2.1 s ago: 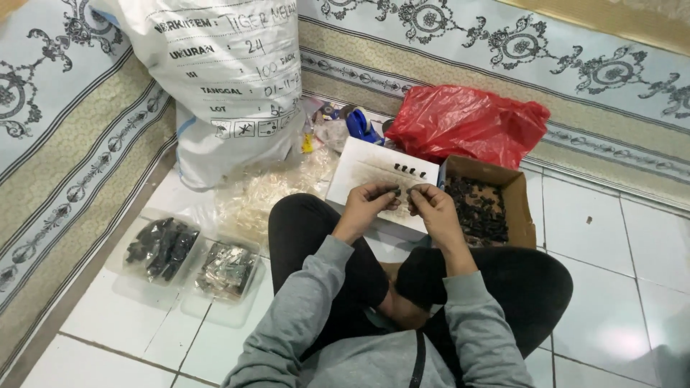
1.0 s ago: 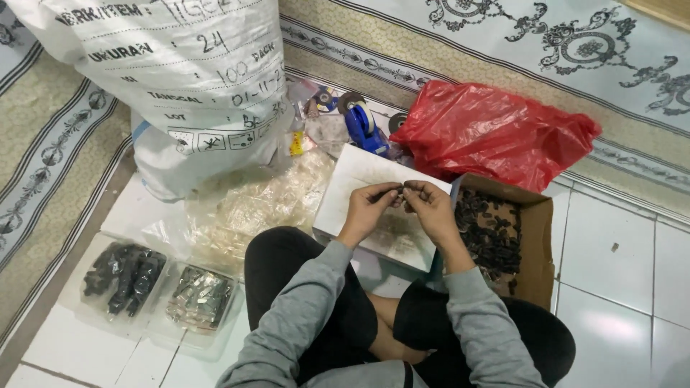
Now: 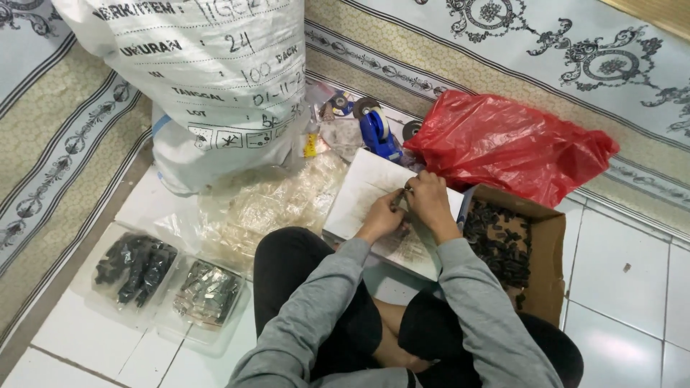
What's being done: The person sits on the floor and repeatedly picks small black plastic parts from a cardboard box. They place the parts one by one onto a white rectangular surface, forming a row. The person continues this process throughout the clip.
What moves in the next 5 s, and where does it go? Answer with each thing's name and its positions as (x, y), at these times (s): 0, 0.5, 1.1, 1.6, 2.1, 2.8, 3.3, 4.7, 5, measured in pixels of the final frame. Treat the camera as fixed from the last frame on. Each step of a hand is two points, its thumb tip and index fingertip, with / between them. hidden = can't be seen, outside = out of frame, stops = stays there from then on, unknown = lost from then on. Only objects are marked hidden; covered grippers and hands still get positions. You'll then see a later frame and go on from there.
left hand: (407, 216)/(406, 194) (408, 217)/(406, 194) (480, 256)/(488, 249) (471, 255)/(467, 256) (480, 245)/(481, 241) (481, 250)/(480, 246) (475, 254)/(470, 244) (462, 283)/(458, 282) (466, 289)/(464, 295)
right hand: (408, 194)/(411, 188) (423, 193)/(427, 184) (476, 254)/(480, 247) (487, 242)/(483, 245) (481, 241)/(478, 244) (492, 234)/(489, 241) (499, 228)/(497, 227) (477, 247)/(473, 244) (496, 245)/(488, 239)

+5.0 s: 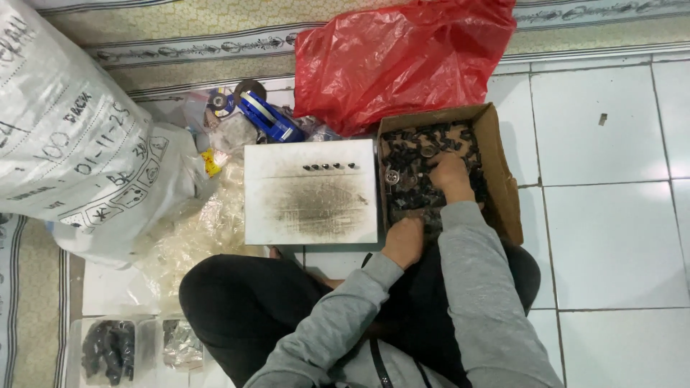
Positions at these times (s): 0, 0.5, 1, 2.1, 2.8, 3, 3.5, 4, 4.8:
left hand: (415, 230)/(415, 238) (411, 230)/(411, 235) (409, 231)/(410, 237) (410, 230)/(409, 237) (407, 232)/(409, 240) (408, 231)/(408, 239) (407, 228)/(408, 237) (406, 227)/(408, 237) (409, 182)/(412, 183)
right hand: (435, 168)/(427, 164) (432, 167)/(430, 169) (424, 175)/(422, 181) (429, 182)/(430, 185) (408, 177)/(414, 173) (417, 174)/(422, 175) (428, 168)/(426, 167) (427, 167)/(429, 164) (431, 178)/(426, 175)

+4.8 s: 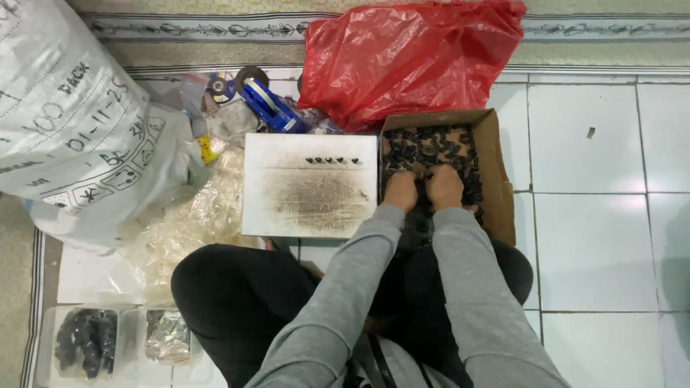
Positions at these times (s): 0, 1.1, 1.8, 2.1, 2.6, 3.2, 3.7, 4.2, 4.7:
small black plastic part: hidden hidden hidden hidden hidden (426, 157) (399, 180) (378, 201) (366, 212)
left hand: (411, 181)/(413, 183) (415, 179)/(415, 181) (413, 175)/(413, 170) (409, 171)/(410, 165) (412, 172)/(413, 171) (420, 166)/(421, 159) (391, 184)/(395, 174) (372, 203)/(377, 193) (361, 213)/(364, 202)
right hand: (432, 179)/(427, 176) (433, 178)/(429, 186) (425, 182)/(423, 185) (428, 168)/(433, 165) (432, 173)/(427, 179) (433, 151)/(434, 153) (403, 184)/(401, 185) (381, 204)/(382, 202) (364, 212)/(365, 210)

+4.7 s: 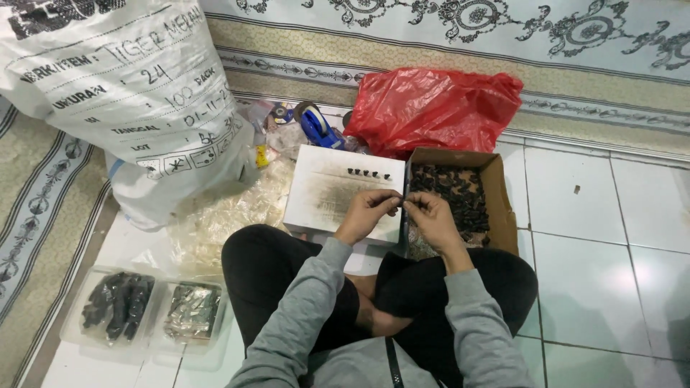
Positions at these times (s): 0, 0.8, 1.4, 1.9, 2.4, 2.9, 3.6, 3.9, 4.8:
small black plastic part: (402, 200) (386, 203) (382, 201) (346, 175) (336, 168) (334, 166) (341, 170) stops
left hand: (399, 199)/(402, 193) (382, 200)/(385, 195) (379, 199)/(381, 194) (340, 178)/(344, 168) (324, 182)/(325, 166) (327, 179)/(328, 164) (378, 190)/(383, 180) (431, 199)/(430, 201) (433, 196)/(436, 191)
right hand: (401, 199)/(401, 200) (387, 207)/(385, 207) (382, 203)/(381, 202) (350, 178)/(351, 175) (339, 171)/(339, 166) (340, 173)/(340, 165) (438, 172)/(442, 167) (451, 211)/(449, 208) (445, 197)/(442, 205)

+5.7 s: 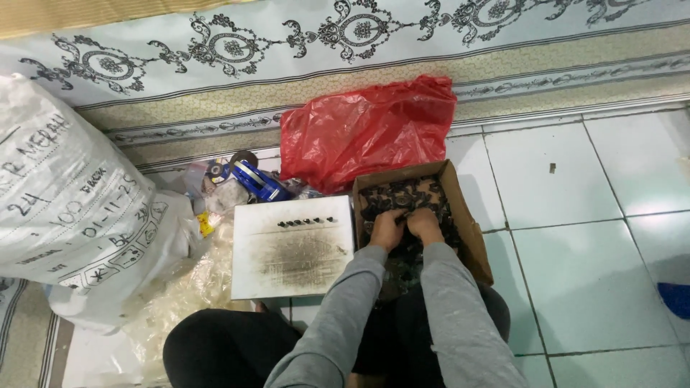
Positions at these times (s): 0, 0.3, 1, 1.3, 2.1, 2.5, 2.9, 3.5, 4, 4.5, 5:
small black plastic part: hidden hidden hidden hidden hidden hidden hidden (396, 212) (343, 256) (334, 267) (305, 261)
left hand: (404, 221)/(409, 212) (404, 218)/(406, 212) (397, 229)/(391, 221) (402, 249)/(401, 247) (403, 261)/(403, 262) (400, 262)/(402, 268) (404, 262)/(406, 269) (377, 237)/(378, 228) (336, 260)/(339, 249) (327, 273)/(332, 263) (303, 266)/(303, 254)
right hand: (414, 221)/(412, 230) (409, 214)/(411, 219) (426, 219)/(427, 231) (415, 218)/(415, 218) (411, 201)/(410, 201) (420, 220)/(419, 226) (417, 227)/(417, 231) (397, 210)/(393, 215) (348, 257)/(342, 258) (336, 266)/(335, 264) (309, 264)/(308, 259)

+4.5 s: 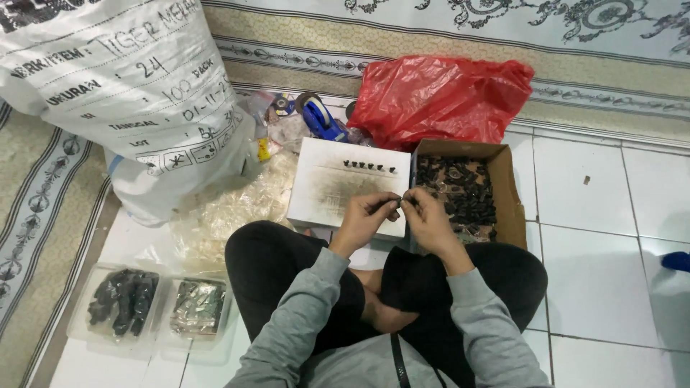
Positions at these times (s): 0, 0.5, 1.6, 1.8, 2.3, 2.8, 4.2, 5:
small black plastic part: (401, 200) (371, 192) (333, 165) (329, 165) (336, 162) stops
small black plastic part: hidden hidden hidden hidden hidden hidden (432, 193) (390, 195)
left hand: (396, 203)/(400, 196) (369, 195)/(369, 185) (334, 183)/(330, 166) (336, 185)/(330, 167) (352, 200)/(349, 186) (393, 224)/(399, 217) (435, 188)/(437, 185) (394, 199)/(392, 192)
right hand: (403, 200)/(400, 200) (374, 195)/(373, 190) (339, 170)/(339, 161) (351, 164)/(352, 154) (474, 211)/(482, 207) (451, 200)/(450, 194) (431, 198)/(434, 202) (409, 193)/(409, 193)

